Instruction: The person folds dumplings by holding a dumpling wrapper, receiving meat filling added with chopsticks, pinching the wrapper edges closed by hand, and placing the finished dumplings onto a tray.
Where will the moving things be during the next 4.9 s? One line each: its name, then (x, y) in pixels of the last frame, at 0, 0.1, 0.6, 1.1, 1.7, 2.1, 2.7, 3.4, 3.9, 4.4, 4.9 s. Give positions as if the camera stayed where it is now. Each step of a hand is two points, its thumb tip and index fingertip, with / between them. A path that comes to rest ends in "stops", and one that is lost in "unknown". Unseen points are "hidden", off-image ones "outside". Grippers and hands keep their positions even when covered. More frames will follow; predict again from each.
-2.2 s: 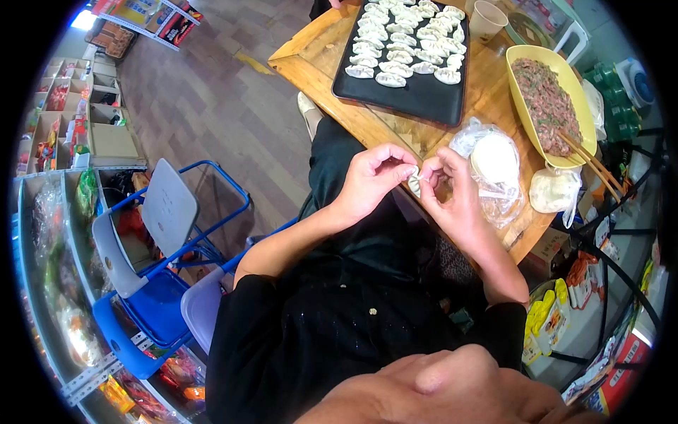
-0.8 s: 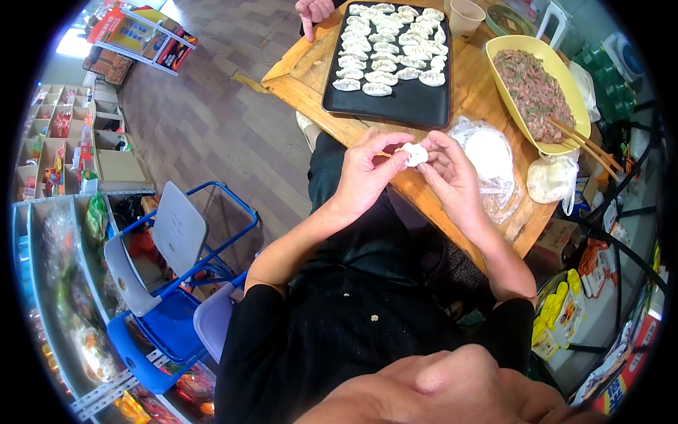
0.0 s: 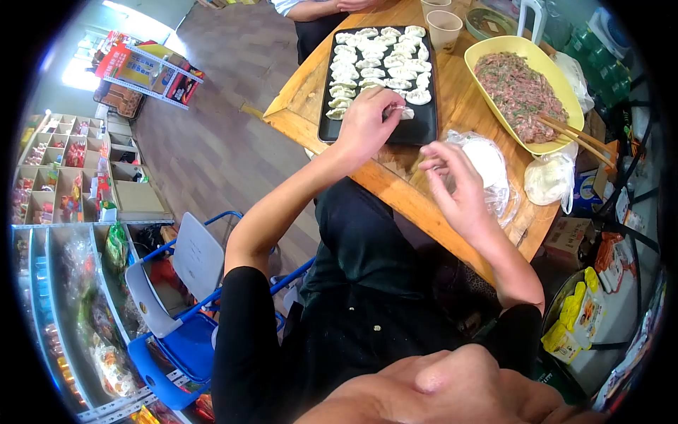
white dumpling wrapper: hidden hidden hidden hidden hidden (492, 162) (487, 142) (362, 199) (346, 232) (429, 168) (469, 142)
left hand: (397, 110)/(398, 105) (400, 105)/(402, 99) (399, 108)/(402, 103) (435, 126)/(443, 118) (468, 187)/(479, 178) (468, 182)/(472, 176) (479, 124)/(480, 127) (336, 189)/(346, 189) (329, 173)/(375, 195) (412, 147)/(452, 147) (461, 127)/(493, 130)
right hand: (431, 173)/(428, 147) (422, 184)/(417, 162) (403, 219)/(394, 204) (404, 240)/(397, 227) (393, 263)/(389, 256) (393, 258)/(389, 250) (393, 246)/(387, 239) (391, 198)/(374, 179) (336, 227)/(336, 213) (542, 184)/(553, 165) (584, 126)/(576, 121)

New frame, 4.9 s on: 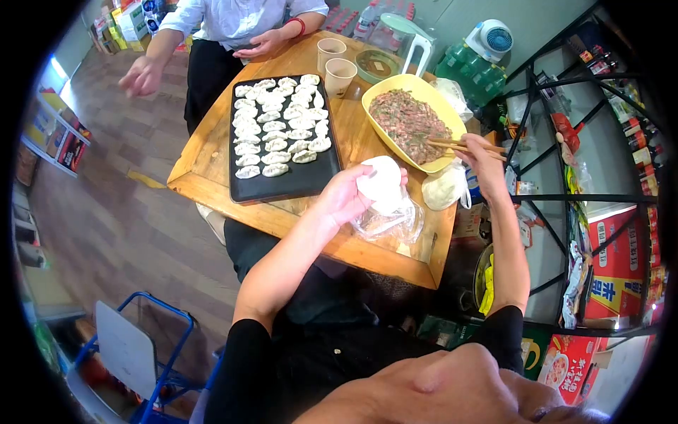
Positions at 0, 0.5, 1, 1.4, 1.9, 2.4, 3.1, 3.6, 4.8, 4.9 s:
pair of wooden chopsticks: (467, 148) (450, 131) (477, 142) (471, 130) (474, 131) (457, 138) (477, 152) (447, 188) stops
left hand: (374, 167)/(397, 164) (378, 173)/(390, 170) (375, 173)/(386, 169) (368, 169)/(386, 164) (367, 166)/(391, 163) (366, 163)/(388, 160) (357, 147)/(392, 156) (359, 148)/(394, 161) (365, 152)/(393, 162) (366, 153)/(393, 162)
right hand: (471, 139)/(463, 137) (442, 129)/(441, 119) (482, 144)/(479, 137) (477, 126)/(472, 121) (488, 132)/(482, 126) (458, 138)/(457, 132) (496, 159)/(492, 149) (475, 187)/(466, 180) (480, 190)/(475, 175) (475, 192)/(470, 180)

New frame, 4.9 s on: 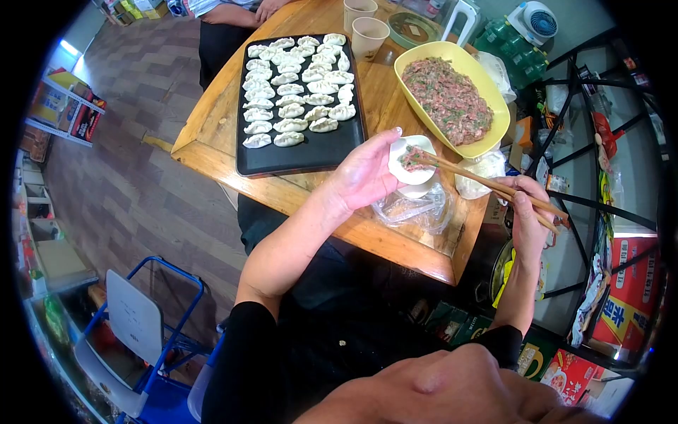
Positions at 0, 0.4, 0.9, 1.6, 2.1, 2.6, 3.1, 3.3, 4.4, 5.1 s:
white dumpling wrapper: (412, 159) (412, 160) (411, 156) (412, 158) (418, 233) (388, 268) (362, 279) (356, 282) (504, 280) (523, 310)
pair of wooden chopsticks: (490, 184) (489, 187) (506, 172) (506, 145) (499, 135) stops
left hand: (396, 128)/(427, 142) (395, 128)/(426, 140) (394, 125)/(429, 139) (397, 127)/(431, 146) (407, 204)/(440, 201) (387, 287)/(390, 238) (349, 304)/(358, 299) (340, 306)/(349, 302) (411, 375)/(419, 349) (412, 340)/(415, 330)
right hand: (518, 194)/(515, 178) (514, 199)/(512, 187) (520, 186)/(519, 176) (512, 141)/(507, 136) (485, 213)/(450, 202) (428, 237)/(380, 233) (394, 241)/(348, 252) (384, 245)/(337, 256) (534, 276)/(514, 243) (559, 312)/(546, 271)

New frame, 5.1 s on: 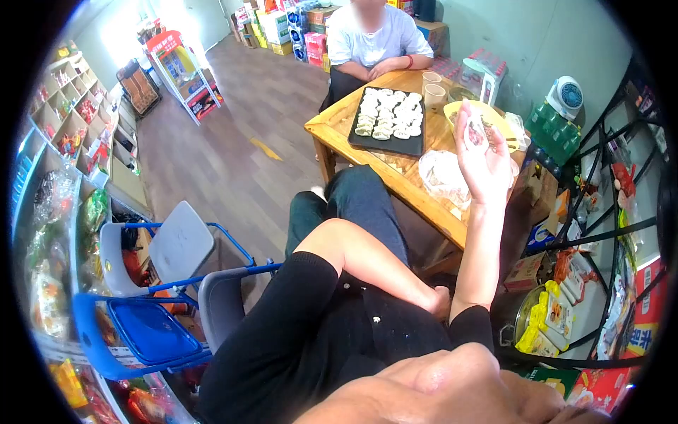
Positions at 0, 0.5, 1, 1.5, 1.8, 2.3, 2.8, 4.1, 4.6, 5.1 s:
white dumpling wrapper: (476, 134) (470, 79) outside (266, 81) (307, 123) (470, 201) (511, 227) (434, 192) (412, 166) (425, 146)
left hand: (434, 317)/(438, 313) (431, 330)/(433, 323) (379, 268)/(373, 259) (352, 266)/(363, 262) (355, 267)/(355, 257) (356, 249)/(370, 237) (368, 241)/(381, 236) (404, 206)/(414, 200) (431, 93)/(432, 90) (442, 98)/(436, 97)
right hand: (495, 131)/(469, 105) (493, 73)/(454, 51) outside (274, 63)/(266, 65) (317, 105)/(308, 108) (482, 191)/(467, 180) (531, 225)/(515, 205) (445, 179)/(429, 173) (422, 153)/(399, 155) (440, 141)/(417, 134)

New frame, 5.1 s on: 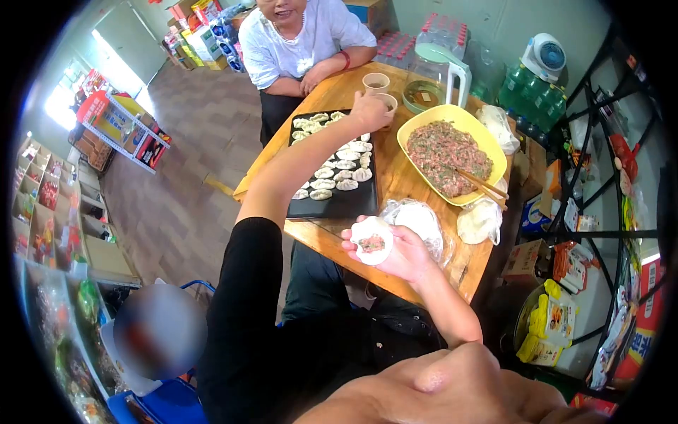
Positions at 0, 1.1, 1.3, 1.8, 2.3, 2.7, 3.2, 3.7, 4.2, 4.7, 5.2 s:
white dumpling wrapper: (371, 241) (399, 216) (395, 222) (398, 217) (400, 215) (404, 208) (398, 216) (395, 222) (395, 209) stops
left hand: (394, 115)/(386, 112) (393, 165)/(397, 158) (394, 218)/(400, 202) (374, 232)/(383, 209) (384, 259)/(397, 234) (409, 259)/(413, 219) (385, 248)/(401, 233) (375, 234)/(382, 232) (383, 216)/(381, 210) (384, 212)/(380, 207) (386, 213)/(382, 202)
right hand: (392, 229)/(357, 220) (430, 196)/(392, 193) (426, 200)/(392, 198) (431, 196)/(391, 195) (428, 195)/(391, 195) (430, 197)/(391, 194) (429, 196)/(392, 196) (416, 201)/(396, 199) (396, 217)/(388, 198) (393, 219)/(392, 197) (395, 217)/(396, 194)

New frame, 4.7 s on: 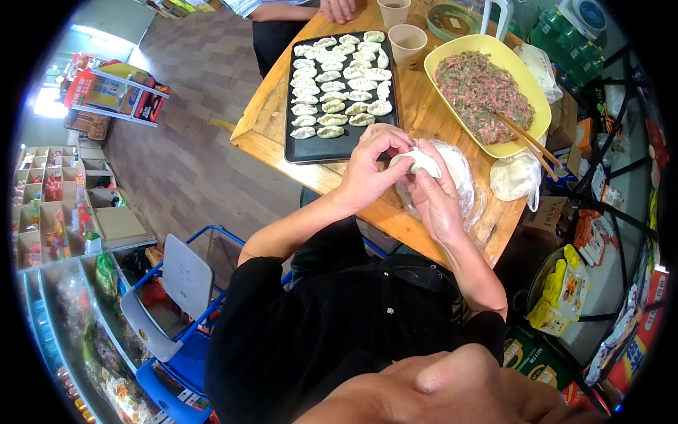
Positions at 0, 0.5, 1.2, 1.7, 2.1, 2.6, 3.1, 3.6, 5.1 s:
white dumpling wrapper: (421, 162) (422, 160) (416, 163) (407, 161) (403, 162) (405, 164) (400, 167) (393, 159) (383, 173)
left hand: (408, 161)/(404, 154) (412, 161)/(406, 147) (402, 156)/(403, 147) (409, 174)/(406, 149) (401, 170)/(400, 154) (394, 168)/(390, 158) (395, 171)/(395, 160) (386, 161)/(386, 151) (391, 180)/(392, 175)
right hand: (421, 170)/(418, 141) (423, 168)/(424, 137) (414, 172)/(411, 149) (420, 168)/(414, 154) (410, 170)/(409, 154) (414, 169)/(412, 154) (405, 175)/(404, 162) (408, 169)/(408, 156) (397, 181)/(408, 153)

